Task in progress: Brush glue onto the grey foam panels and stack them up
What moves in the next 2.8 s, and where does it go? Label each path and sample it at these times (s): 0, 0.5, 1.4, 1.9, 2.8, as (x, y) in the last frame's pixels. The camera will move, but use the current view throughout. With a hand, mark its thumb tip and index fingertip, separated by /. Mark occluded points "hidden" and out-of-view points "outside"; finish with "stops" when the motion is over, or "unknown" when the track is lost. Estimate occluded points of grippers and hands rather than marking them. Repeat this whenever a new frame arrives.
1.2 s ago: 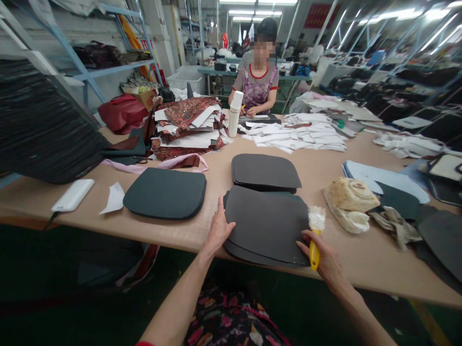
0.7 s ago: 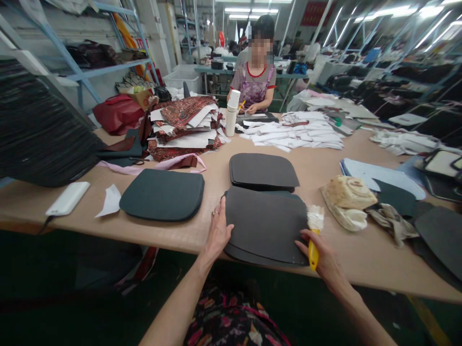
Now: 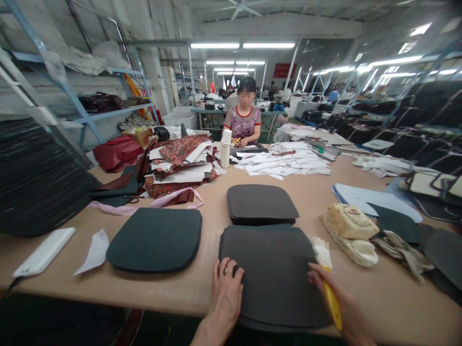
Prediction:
yellow-handled glue brush: (328, 284) (290, 274) (333, 268) (313, 255) (315, 261)
grey foam panel: (273, 275) (272, 277) (278, 260) (286, 272) (270, 268)
left hand: (239, 285)/(245, 273) (253, 263)/(259, 250) (286, 235)/(290, 229) (287, 241)/(288, 232) (233, 247)/(231, 230)
right hand: (314, 283)/(309, 267) (279, 272)/(274, 264) (322, 266)/(317, 258) (304, 258)/(299, 249) (299, 266)/(298, 259)

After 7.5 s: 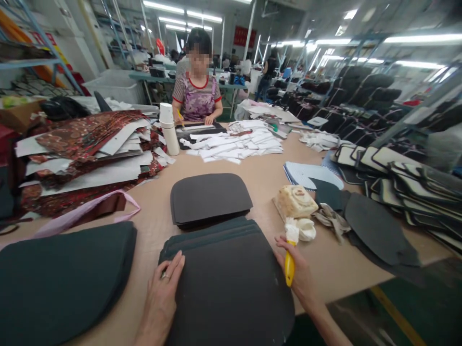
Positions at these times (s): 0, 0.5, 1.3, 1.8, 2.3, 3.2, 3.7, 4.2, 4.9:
yellow-handled glue brush: (290, 252) (288, 263) (296, 259) (293, 255) (292, 254) (263, 244) (250, 239) (263, 259) (257, 239)
grey foam panel: (227, 293) (222, 276) (235, 261) (234, 257) (233, 259) (223, 279) (218, 289) stops
left hand: (160, 284)/(184, 260) (256, 237)/(260, 232) (258, 230)/(257, 228) (256, 228)/(251, 217) (256, 230)/(249, 215) (246, 235)/(249, 214) (241, 262)/(232, 241) (238, 257)/(232, 236) (247, 266)/(241, 242)
right hand: (274, 253)/(274, 245) (274, 265)/(274, 254) (282, 256)/(283, 248) (281, 252)/(280, 245) (280, 253)/(280, 244) (259, 246)/(252, 243) (246, 244)/(238, 241) (259, 262)/(253, 255) (253, 244)/(245, 240)

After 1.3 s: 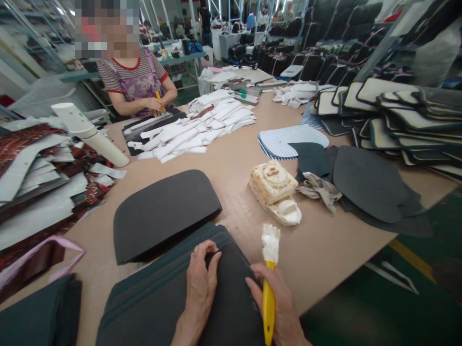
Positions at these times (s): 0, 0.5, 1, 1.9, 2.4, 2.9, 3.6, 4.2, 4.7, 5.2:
yellow-handled glue brush: (269, 281) (265, 276) (265, 274) (226, 269) (208, 269) (222, 301) (213, 269) (217, 257) hidden hidden
grey foam panel: (184, 315) (183, 309) (182, 312) outside outside stops
dark green fabric panel: (32, 317) (32, 317) (32, 317) (32, 317) (32, 317) (32, 317) (32, 317) (32, 317) outside outside
left hand: (216, 253)/(216, 248) (215, 250)/(208, 234) (215, 251)/(205, 233) (203, 264)/(199, 235) (196, 310)/(183, 280) (190, 307)/(179, 276) (204, 315)/(192, 282) outside outside outside
right hand: (252, 280)/(251, 269) (250, 275)/(247, 267) (249, 275)/(247, 264) (222, 274)/(212, 272) (202, 279)/(194, 276) (216, 309)/(209, 298) (207, 282)/(200, 273) (212, 279)/(206, 272) unknown

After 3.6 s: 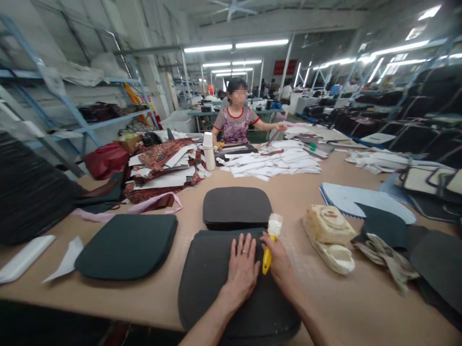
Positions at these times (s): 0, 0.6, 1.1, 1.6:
left hand: (258, 264)/(255, 243) (152, 260)/(150, 246) (140, 253)/(140, 260) (141, 251)/(150, 248)
right hand: (266, 246)/(260, 243) (261, 257)/(257, 252) unknown

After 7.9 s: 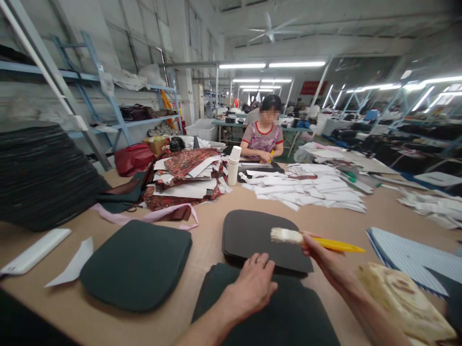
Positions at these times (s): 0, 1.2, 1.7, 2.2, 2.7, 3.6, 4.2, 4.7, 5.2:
yellow-handled glue brush: (316, 242) (238, 229) (239, 206) (252, 197) (266, 200) (302, 206) (285, 203) (310, 212) (322, 231)
left hand: (275, 285)/(274, 265) (269, 272)/(262, 254) (267, 269)/(263, 256) (264, 264)/(262, 254) (265, 262)/(264, 252) (266, 261)/(267, 252) (266, 263)/(266, 253) (265, 261)/(267, 253) (258, 256)/(267, 253)
right hand: (306, 238)/(300, 234) (232, 230)/(233, 232) (232, 206)/(234, 208) (244, 195)/(246, 200) (259, 198)/(261, 204) (294, 203)/(293, 206) (279, 204)/(277, 203) (303, 211)/(301, 210) (314, 225)/(313, 227)

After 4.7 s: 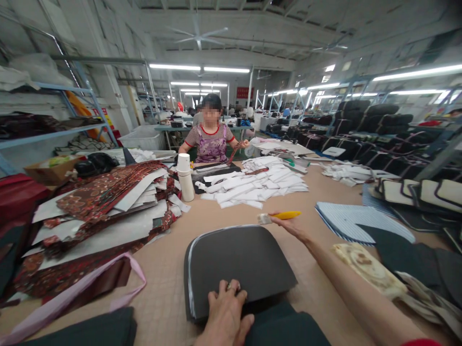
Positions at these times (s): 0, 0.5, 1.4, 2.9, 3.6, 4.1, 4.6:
yellow-handled glue brush: (279, 217) (296, 236) (322, 267) (244, 305) (339, 279) (335, 279) (351, 274)
grey foam panel: (239, 263) (239, 263) (239, 263) (239, 263) (239, 263) (239, 263) (237, 251)
left hand: (252, 319)/(250, 297) (241, 316)/(250, 298) (237, 302)/(250, 295) (184, 308)/(200, 277) (226, 309)/(232, 276) (229, 312)/(238, 275) (223, 289)/(233, 283)
right hand: (272, 218)/(269, 216) (288, 234)/(286, 234) (308, 264)/(306, 261) (229, 306)/(234, 311) (319, 276)/(327, 289) (318, 275)/(330, 290) (334, 269)/(324, 260)

